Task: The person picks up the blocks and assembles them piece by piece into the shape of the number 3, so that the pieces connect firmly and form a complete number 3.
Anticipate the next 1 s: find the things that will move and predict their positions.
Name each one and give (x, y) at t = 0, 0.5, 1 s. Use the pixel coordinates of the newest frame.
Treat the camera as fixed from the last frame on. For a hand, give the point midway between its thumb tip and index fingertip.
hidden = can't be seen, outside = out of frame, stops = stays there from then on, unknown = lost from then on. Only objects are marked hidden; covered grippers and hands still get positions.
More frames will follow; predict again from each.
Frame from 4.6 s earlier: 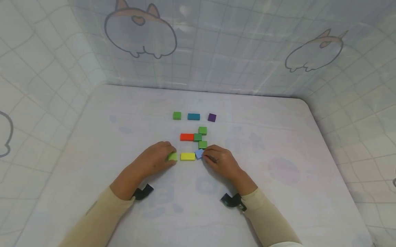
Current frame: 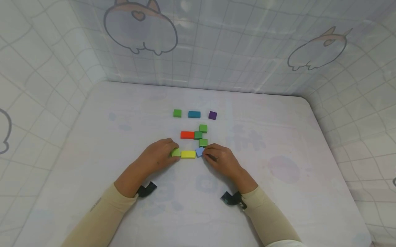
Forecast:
left hand: (172, 156) (173, 155) (171, 147)
right hand: (197, 156) (197, 156) (203, 149)

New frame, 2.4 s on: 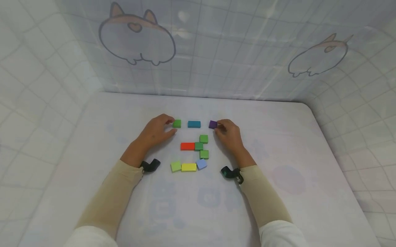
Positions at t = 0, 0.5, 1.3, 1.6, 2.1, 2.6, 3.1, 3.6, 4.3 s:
purple square block: (213, 124) (212, 124) (208, 126) (207, 128) (205, 129) stops
left hand: (169, 126) (179, 125) (187, 126) stops
right hand: (211, 126) (209, 125) (206, 127) (204, 128) (203, 129) stops

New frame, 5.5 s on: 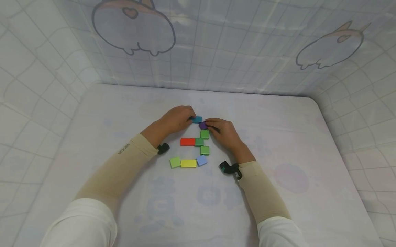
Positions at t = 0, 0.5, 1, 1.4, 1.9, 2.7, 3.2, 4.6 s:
left hand: (188, 121) (187, 120) (188, 121) (186, 118) (171, 116) (172, 118) (174, 119) (176, 120)

